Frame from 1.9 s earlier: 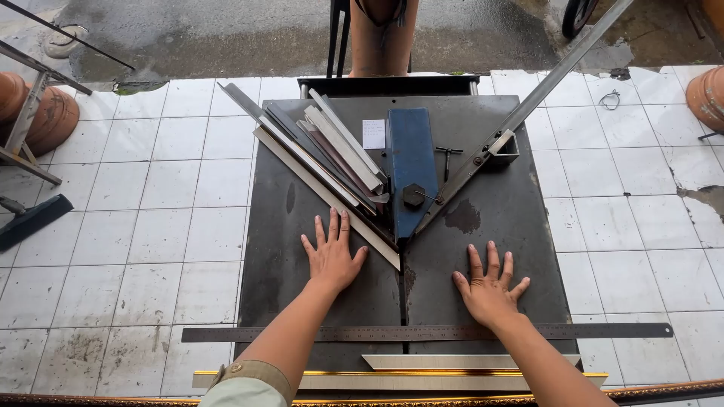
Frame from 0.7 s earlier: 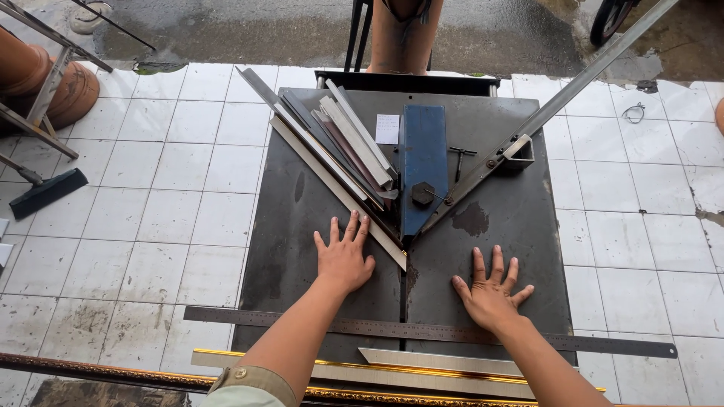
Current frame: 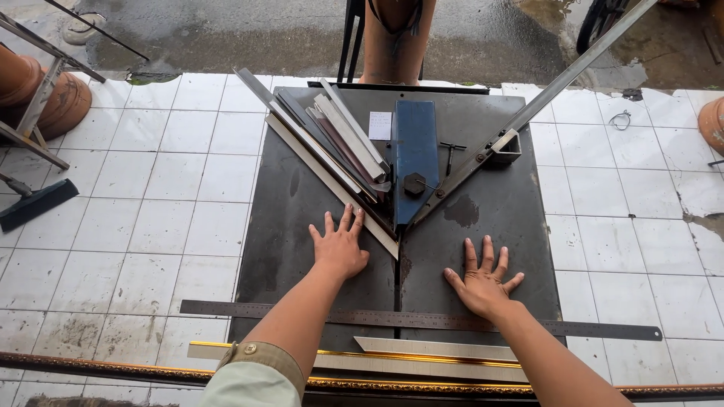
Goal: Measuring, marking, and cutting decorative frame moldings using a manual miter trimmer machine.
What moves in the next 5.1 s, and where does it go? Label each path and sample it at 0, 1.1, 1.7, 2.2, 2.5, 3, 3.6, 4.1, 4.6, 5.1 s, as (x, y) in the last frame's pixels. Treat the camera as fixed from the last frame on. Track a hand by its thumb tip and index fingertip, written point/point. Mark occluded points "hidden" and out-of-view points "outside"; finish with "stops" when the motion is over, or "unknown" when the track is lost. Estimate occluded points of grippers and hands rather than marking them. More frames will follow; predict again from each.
beige and black molding strip with gold edge: (331, 185) (315, 310) (317, 319) (352, 343) (333, 361) (333, 343) (335, 333) (331, 331) (340, 335) (376, 331)
long steel ruler: (419, 320) (419, 320) (419, 320) (419, 320) (422, 343) (430, 320) (440, 339) (434, 342) (439, 350) (471, 352)
left hand: (360, 255)/(360, 213) (402, 307)/(420, 293) (274, 245)/(320, 254) (273, 315)/(287, 315) (253, 345)/(276, 336) (238, 342)/(273, 330) (239, 320)/(281, 311) (233, 319)/(277, 313) (241, 316)/(287, 308) (276, 327)/(330, 317)
right hand: (448, 271)/(467, 242) (478, 296)/(450, 291) (514, 284)/(472, 283) (414, 334)/(412, 346) (384, 356)/(382, 334) (438, 332)/(441, 341) (455, 306)/(456, 303) (387, 193)/(391, 176) (429, 207)/(440, 218) (490, 337)/(486, 373)

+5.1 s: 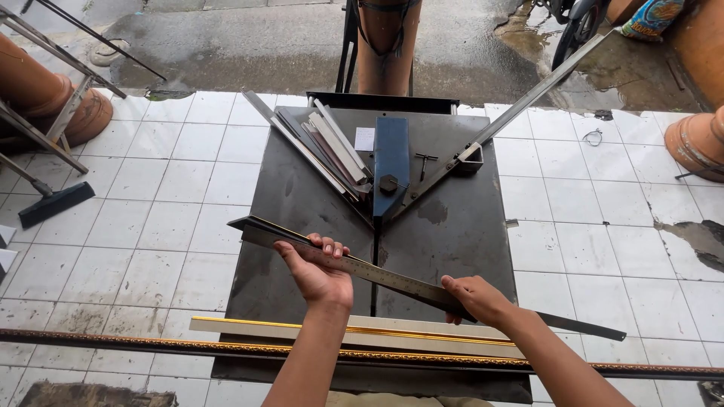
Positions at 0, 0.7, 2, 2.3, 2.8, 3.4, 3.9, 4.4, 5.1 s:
beige and black molding strip with gold edge: (351, 262) (354, 279) (344, 272) (341, 268) (339, 265) (337, 263) stops
long steel ruler: (430, 293) (447, 301) (424, 296) (420, 290) stops
black pen: hidden hidden (457, 284) (453, 279) (449, 276) (448, 275) (443, 280) stops
left hand: (274, 246)/(315, 242) (269, 271)/(308, 259) (240, 258)/(276, 254) (236, 256)/(273, 250) (234, 255)/(269, 248) (234, 252)/(267, 245) (225, 252)/(263, 247) stops
right hand: (442, 275)/(441, 309) (436, 294)/(460, 313) (440, 293)/(461, 308) (436, 287)/(458, 302) (434, 285)/(454, 300) (433, 284)/(452, 302) (428, 287)/(450, 304) stops

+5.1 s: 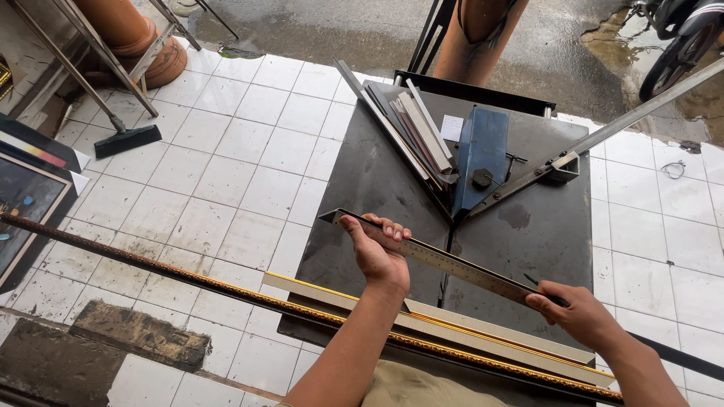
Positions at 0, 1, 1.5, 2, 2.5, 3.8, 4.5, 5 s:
beige and black molding strip with gold edge: (437, 251) (423, 243) (428, 248) (430, 252) (438, 256) (429, 257) stops
black pen: (545, 291) (534, 280) (536, 282) (539, 287) (546, 295) (538, 294) (536, 291) (537, 257)
left hand: (340, 219)/(377, 222) (318, 207)/(354, 214) (322, 213)/(357, 218) (325, 218)/(361, 222) (333, 221)/(367, 225) (328, 221)/(366, 227) (326, 217)/(362, 225) (317, 217)/(346, 220)
right hand: (527, 294)/(548, 317) (512, 283)/(526, 303) (511, 284)/(532, 306) (515, 288)/(536, 311) (521, 295)/(542, 319) (517, 301)/(531, 318) (515, 300)/(528, 314) (545, 264)/(524, 250)

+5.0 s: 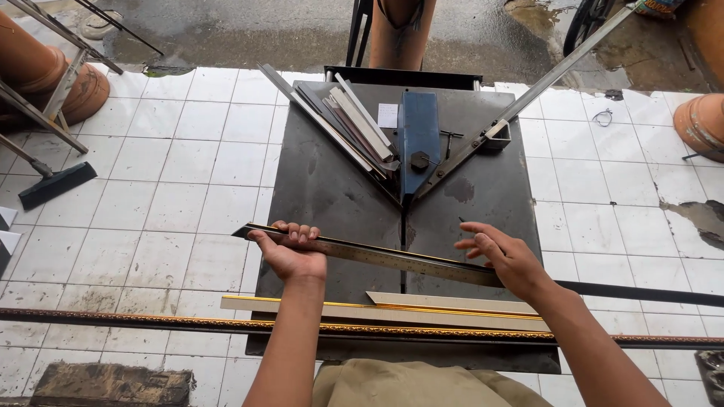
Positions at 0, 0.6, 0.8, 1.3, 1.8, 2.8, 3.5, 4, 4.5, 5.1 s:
beige and black molding strip with gold edge: (373, 250) (386, 249) (386, 250) (389, 248) (387, 246) (386, 248) (387, 247) (384, 247) (368, 252) (288, 230)
long steel ruler: (481, 275) (497, 276) (495, 277) (500, 275) (500, 274) (499, 275) (499, 275) (496, 273) (462, 267) (497, 291)
black pen: (473, 230) (447, 228) (450, 227) (456, 222) (457, 221) (456, 224) (457, 224) (455, 228) (490, 252) (494, 280)
left hand: (254, 233)/(284, 230) (263, 236)/(294, 230) (263, 237)/(293, 231) (266, 233)/(297, 229) (264, 232)/(296, 228) (261, 234)/(294, 229) (262, 234)/(295, 228) (260, 235)/(294, 230) (246, 257)/(278, 245) (188, 270)/(209, 251)
right hand: (480, 235)/(462, 224) (431, 231)/(430, 231) (439, 225)/(425, 225) (436, 241)/(431, 239) (435, 239)/(431, 237) (433, 240)/(431, 240) (436, 240)/(431, 240) (454, 230)/(438, 227) (471, 261)/(486, 257) (473, 281)/(489, 284)

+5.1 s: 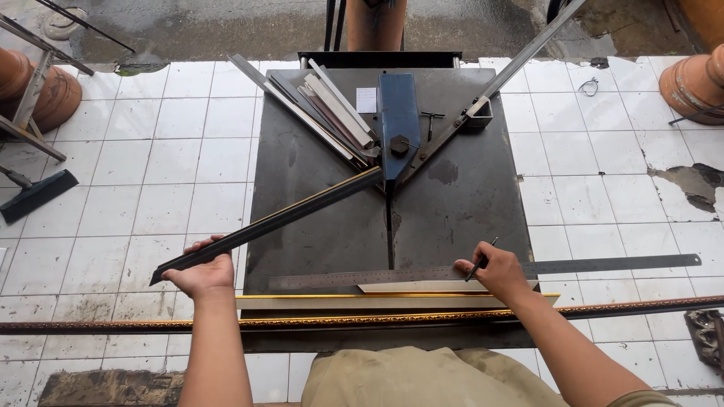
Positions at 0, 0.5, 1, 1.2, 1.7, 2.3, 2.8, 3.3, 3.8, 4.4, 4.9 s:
beige and black molding strip with gold edge: (269, 225) (353, 261) (353, 259) (351, 257) (431, 178) (477, 208) (431, 185) (419, 178) (411, 182) (421, 172) (426, 172)
long steel ruler: (484, 271) (433, 281) (442, 276) stops
black pen: (481, 260) (455, 271) (480, 265) (477, 256) stops
left hand: (168, 274)/(187, 253) (250, 270)/(274, 256) (246, 263)/(270, 251) (241, 238)/(269, 233) (412, 196)/(401, 195) (434, 283)/(427, 270) (381, 242)/(381, 238) (362, 241)/(367, 235) (356, 239)/(359, 233) (372, 232)/(380, 222) (459, 196)/(457, 154)
right hand: (459, 263)/(476, 265) (455, 275)/(459, 277) (488, 243)/(478, 244) (465, 224)/(448, 234) (444, 211)/(421, 200) (469, 218)/(460, 213) (439, 186)/(433, 183) (424, 183)/(426, 175) (414, 184)/(417, 174) (438, 181)/(436, 174) (477, 114)/(479, 113)

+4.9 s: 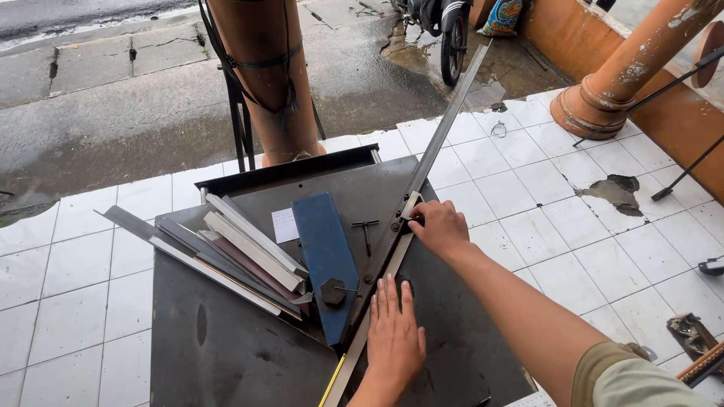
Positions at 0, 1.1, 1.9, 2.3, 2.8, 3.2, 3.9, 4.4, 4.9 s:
beige and black molding strip with gold edge: (373, 311) (371, 310) (365, 337) (376, 329) (363, 331) (363, 326) (365, 327) (362, 320) (352, 298)
left hand: (422, 330)/(404, 282) (430, 310)/(396, 271) outside outside outside outside/(321, 405) outside outside (316, 377)/(312, 376)
right hand: (412, 223)/(413, 220) (385, 213)/(393, 185) (390, 337)/(385, 333) (372, 358)/(370, 337) (363, 366)/(359, 329) (365, 370)/(355, 334) (370, 371)/(360, 339) (380, 359)/(355, 331) (373, 334)/(348, 308)

